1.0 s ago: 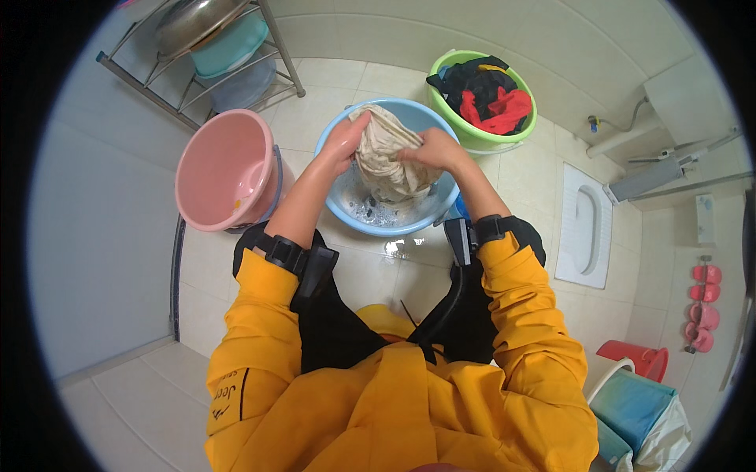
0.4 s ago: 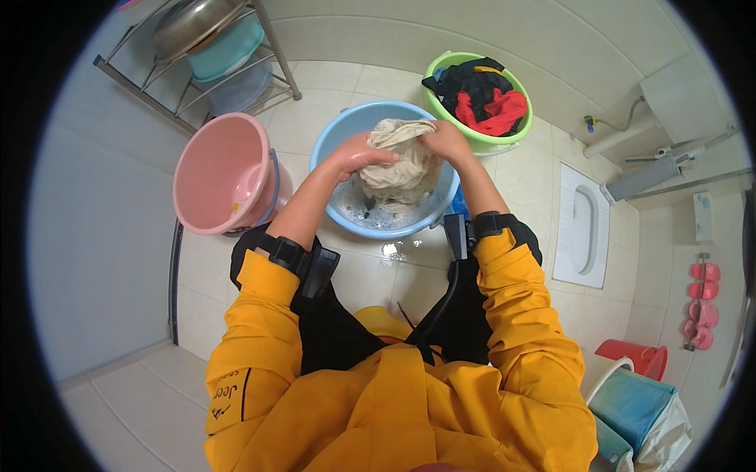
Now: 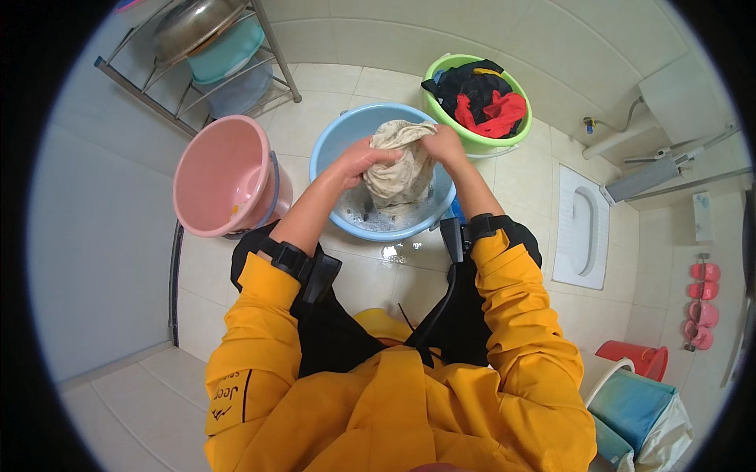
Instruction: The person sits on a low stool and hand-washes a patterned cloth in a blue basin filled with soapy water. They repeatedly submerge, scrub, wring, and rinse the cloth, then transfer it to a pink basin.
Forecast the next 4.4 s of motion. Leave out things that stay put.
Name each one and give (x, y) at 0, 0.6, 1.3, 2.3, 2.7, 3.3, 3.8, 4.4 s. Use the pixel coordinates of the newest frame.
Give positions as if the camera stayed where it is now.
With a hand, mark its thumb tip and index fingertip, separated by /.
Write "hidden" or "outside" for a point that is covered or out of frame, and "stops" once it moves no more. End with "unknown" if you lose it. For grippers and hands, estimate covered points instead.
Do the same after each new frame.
left hand: (389, 150)/(392, 139) (378, 143)/(376, 132) (374, 132)/(377, 121) (386, 152)/(392, 146) (391, 146)/(398, 140) (390, 148)/(392, 139) (385, 155)/(382, 145) (379, 152)/(374, 139)
right hand: (409, 139)/(414, 138) (402, 144)/(400, 142) (403, 142)/(407, 133) (413, 142)/(406, 135) (409, 152)/(412, 145) (406, 144)/(407, 140) (402, 151)/(402, 145) (403, 145)/(398, 136)

